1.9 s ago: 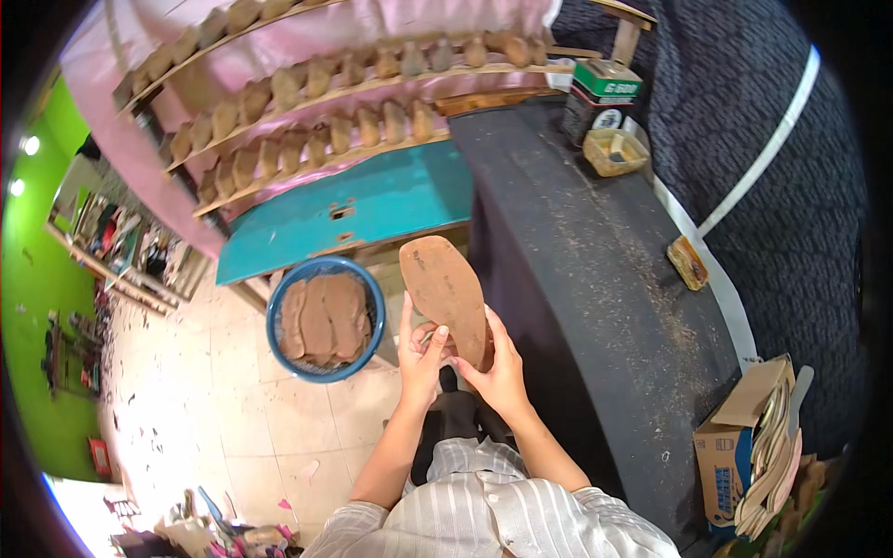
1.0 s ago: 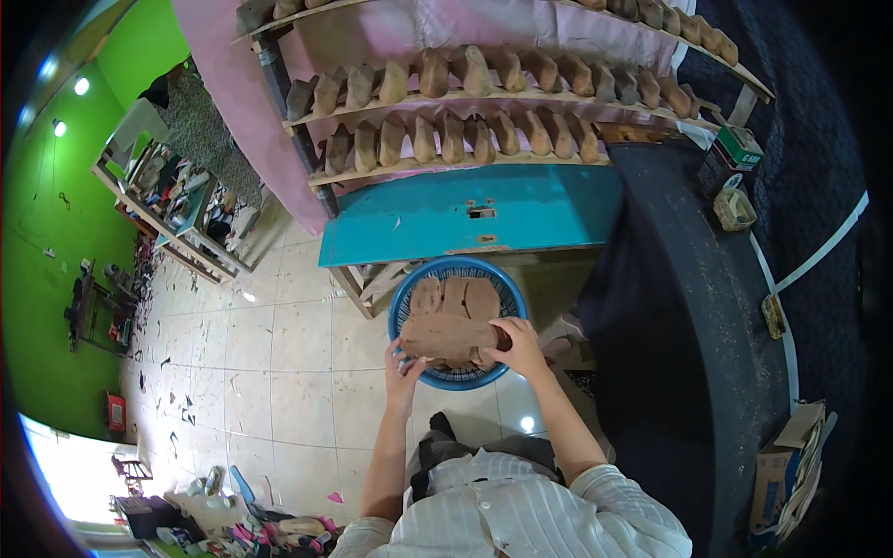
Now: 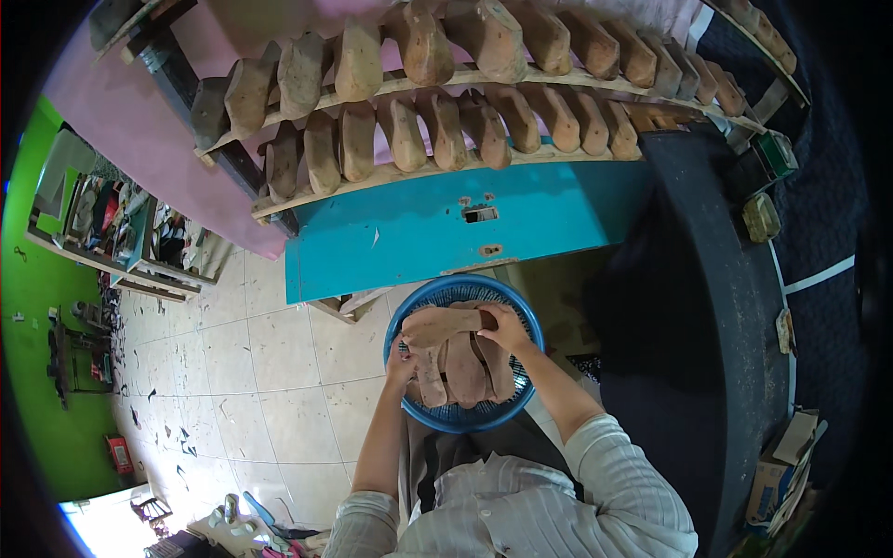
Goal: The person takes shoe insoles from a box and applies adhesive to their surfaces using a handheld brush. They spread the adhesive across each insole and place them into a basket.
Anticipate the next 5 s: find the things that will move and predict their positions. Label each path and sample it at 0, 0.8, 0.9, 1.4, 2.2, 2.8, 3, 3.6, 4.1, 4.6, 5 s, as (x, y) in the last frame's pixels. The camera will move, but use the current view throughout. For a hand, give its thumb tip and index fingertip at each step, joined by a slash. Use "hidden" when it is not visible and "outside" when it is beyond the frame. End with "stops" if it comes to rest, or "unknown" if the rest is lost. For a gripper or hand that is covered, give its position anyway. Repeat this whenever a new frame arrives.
light tan insole: hidden hidden hidden hidden (798, 466) (798, 466) (798, 466) (801, 462) (824, 430) (772, 342) (763, 340)
left hand: (417, 357)/(402, 333) (417, 357)/(397, 335) (415, 356)/(395, 335) (441, 394)/(435, 387) (622, 429)/(619, 426) (736, 456)/(737, 453) (746, 449)/(747, 447) (771, 416)/(773, 414) (774, 403)/(775, 399) (770, 320)/(777, 332) (766, 315)/(772, 339)
right hand: (480, 335)/(482, 307) (477, 331)/(478, 305) (479, 328)/(483, 305) (498, 387)/(504, 382) (660, 469)/(668, 470) (750, 501)/(754, 503) (770, 496)/(775, 496) (793, 470)/(797, 476) (802, 449)/(812, 463) (754, 378)/(773, 374) (771, 352)/(787, 346)

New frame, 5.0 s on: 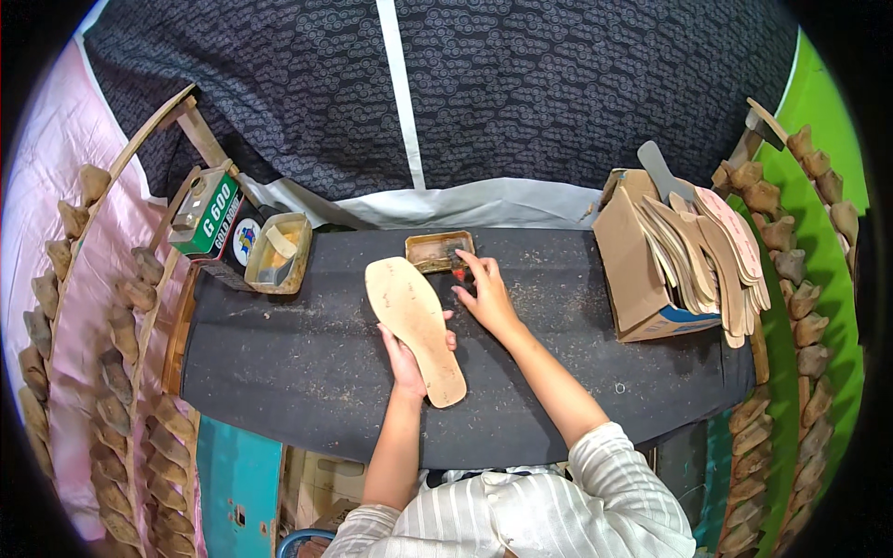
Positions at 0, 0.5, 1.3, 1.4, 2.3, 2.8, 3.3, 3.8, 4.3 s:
light tan insole: (416, 328) (425, 330) (442, 336) (444, 336) (440, 336) (440, 334) stops
glue brush with red handle: (456, 264) (468, 260) (473, 325) (467, 316) (451, 350) (445, 351) (452, 367) stops
left hand: (375, 323)/(427, 300) (382, 325)/(442, 308) (404, 335)/(454, 317) (407, 336)/(462, 320) (392, 339)/(460, 345) (399, 345)/(456, 334) (391, 341)/(456, 324) (387, 335)/(450, 317) (383, 337)/(452, 317)
right hand: (457, 289)/(462, 253) (478, 272)/(472, 247) (463, 341)/(467, 311) (461, 333)/(464, 303) (453, 373)/(448, 345) (452, 371)/(444, 344) (465, 386)/(446, 360) (459, 387)/(446, 363) (456, 388)/(446, 362)

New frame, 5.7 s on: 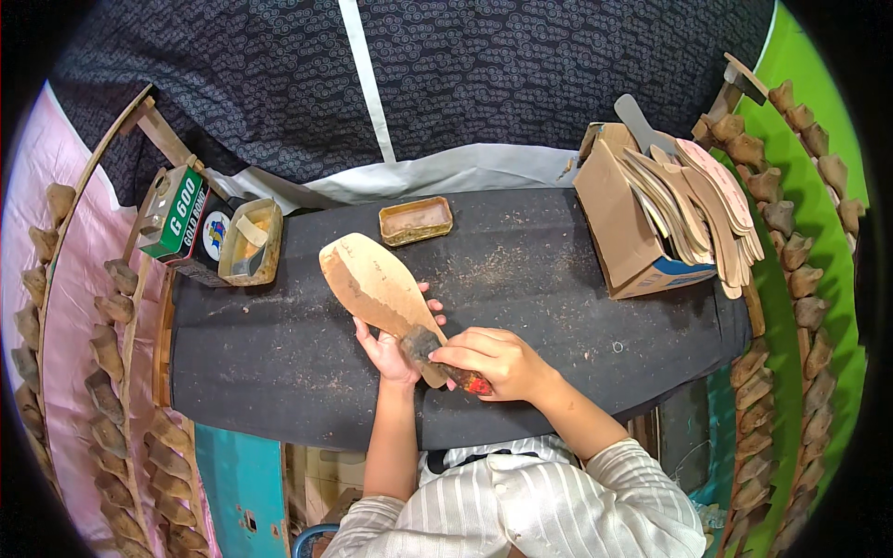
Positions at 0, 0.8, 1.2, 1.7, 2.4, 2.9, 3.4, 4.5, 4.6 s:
light tan insole: (386, 303) (369, 308) (368, 312) (366, 313) (370, 304) (366, 304) (360, 305) (353, 313) (352, 313)
glue brush with red handle: (445, 361) (444, 367) (460, 381) (466, 378) (433, 220) (448, 281) (448, 386) (457, 386) (457, 386)
left hand: (349, 317)/(409, 279) (335, 326)/(378, 281) (332, 328)/(375, 283) (327, 327)/(363, 282) (339, 318)/(369, 276) (338, 318)/(366, 278) (330, 321)/(357, 280) (321, 326)/(341, 284) (321, 327)/(341, 284)
right hand: (457, 379)/(437, 355) (458, 385)/(438, 364) (471, 394)/(450, 379) (491, 385)/(462, 372) (444, 221)/(436, 210) (462, 293)/(444, 270) (454, 399)/(439, 380) (466, 401)/(450, 382) (466, 400)/(450, 381)

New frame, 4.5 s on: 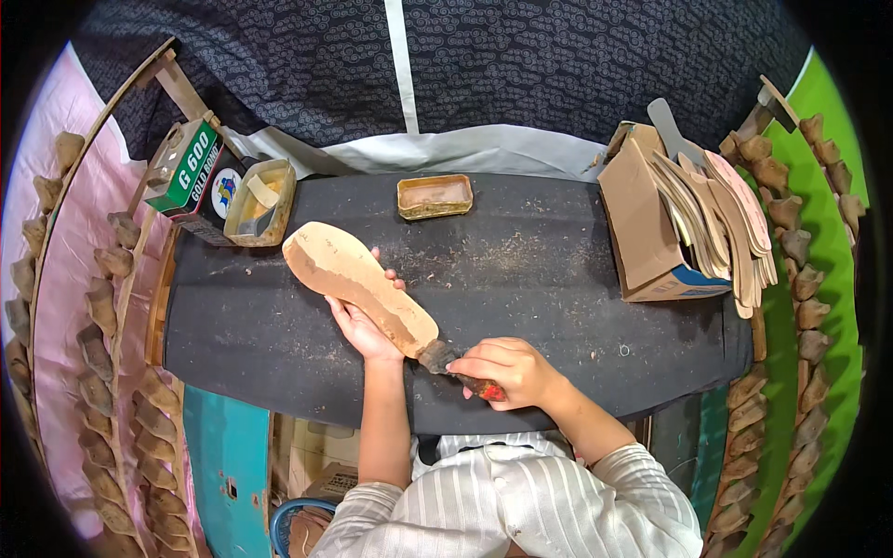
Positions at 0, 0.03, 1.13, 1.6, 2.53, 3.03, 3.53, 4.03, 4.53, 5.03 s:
glue brush with red handle: (460, 371) (460, 371) (464, 368) (476, 342) (478, 367) (474, 372) (472, 374) (470, 358) (457, 352) (461, 371)
left hand: (324, 295)/(350, 253) (325, 296)/(350, 254) (328, 294)/(350, 253) (327, 295)/(347, 254) (332, 292)/(354, 253) (332, 291)/(357, 252) (332, 290)/(356, 252) (332, 291)/(358, 251) (338, 289)/(374, 250) (338, 289)/(371, 250)
right hand: (468, 388)/(454, 366) (468, 387)/(454, 365) (474, 386)/(457, 365) (484, 370)/(473, 344) (485, 384)/(474, 360) (483, 391)/(472, 369) (481, 389)/(467, 369) (476, 383)/(466, 360) (463, 371)/(454, 350) (467, 385)/(455, 363)

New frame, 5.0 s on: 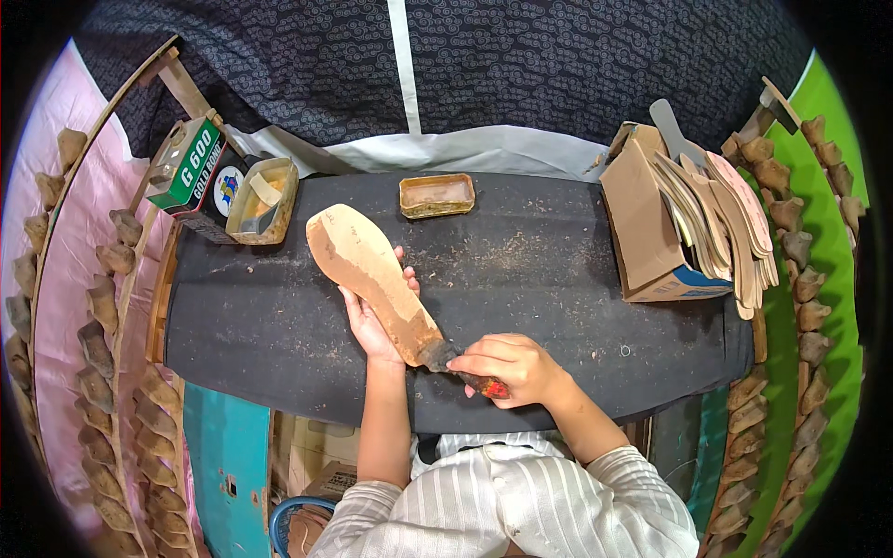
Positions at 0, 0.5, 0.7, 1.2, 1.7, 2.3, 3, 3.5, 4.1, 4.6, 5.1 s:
light tan insole: (371, 280) (368, 281) (374, 279) (374, 280) (372, 281) (374, 280) (375, 276) (378, 277) (378, 276) (390, 274) (389, 273)
glue brush with red handle: (462, 370) (468, 361) (466, 345) (472, 355) (469, 352) (473, 346) (449, 327) (453, 319) (463, 324) (454, 315) (458, 338)
left hand: (340, 287)/(372, 250) (335, 290)/(368, 250) (339, 287)/(376, 249) (339, 288)/(377, 248) (339, 287)/(372, 249) (340, 288)/(376, 250) (343, 289)/(386, 250) (343, 288)/(386, 250) (346, 286)/(389, 250) (358, 285)/(403, 252) (358, 283)/(400, 251)
right hand: (468, 384)/(456, 362) (473, 381)/(459, 355) (470, 366)/(463, 341) (474, 373)/(464, 348) (479, 372)/(464, 348) (476, 363)/(463, 337) (459, 353)/(446, 324) (463, 345)/(450, 318) (471, 343)/(457, 317) (467, 338)/(454, 313) (472, 353)/(453, 328)

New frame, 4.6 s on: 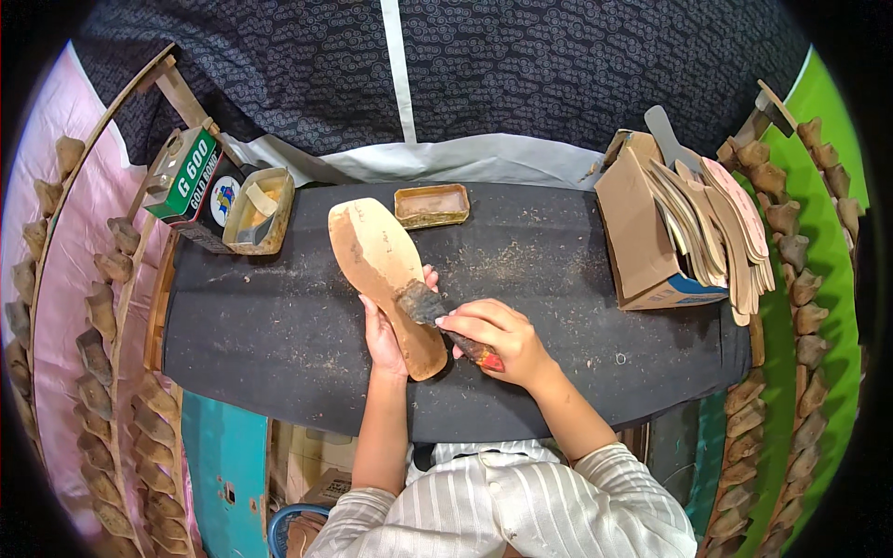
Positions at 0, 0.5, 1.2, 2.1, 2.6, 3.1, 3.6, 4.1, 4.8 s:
light tan insole: (386, 283) (386, 283) (388, 286) (406, 291) (408, 291) (406, 290) stops
glue brush with red handle: (449, 325) (454, 347) (458, 200) (418, 245) (418, 249) (419, 251) (433, 284) (445, 282) (458, 271)
left hand: (355, 295)/(399, 261) (354, 293)/(396, 261) (356, 295)/(398, 262) (373, 301)/(424, 275) (375, 305)/(424, 277) (383, 310)/(419, 277) (382, 317)/(419, 280) (375, 309)/(415, 278) (372, 310)/(425, 278)
right hand: (462, 347)/(449, 323) (467, 362)/(448, 338) (468, 202)/(456, 190) (426, 270)/(414, 235) (427, 270)/(417, 236) (425, 275)/(418, 242) (433, 303)/(428, 270) (441, 296)/(433, 264) (456, 285)/(447, 252)

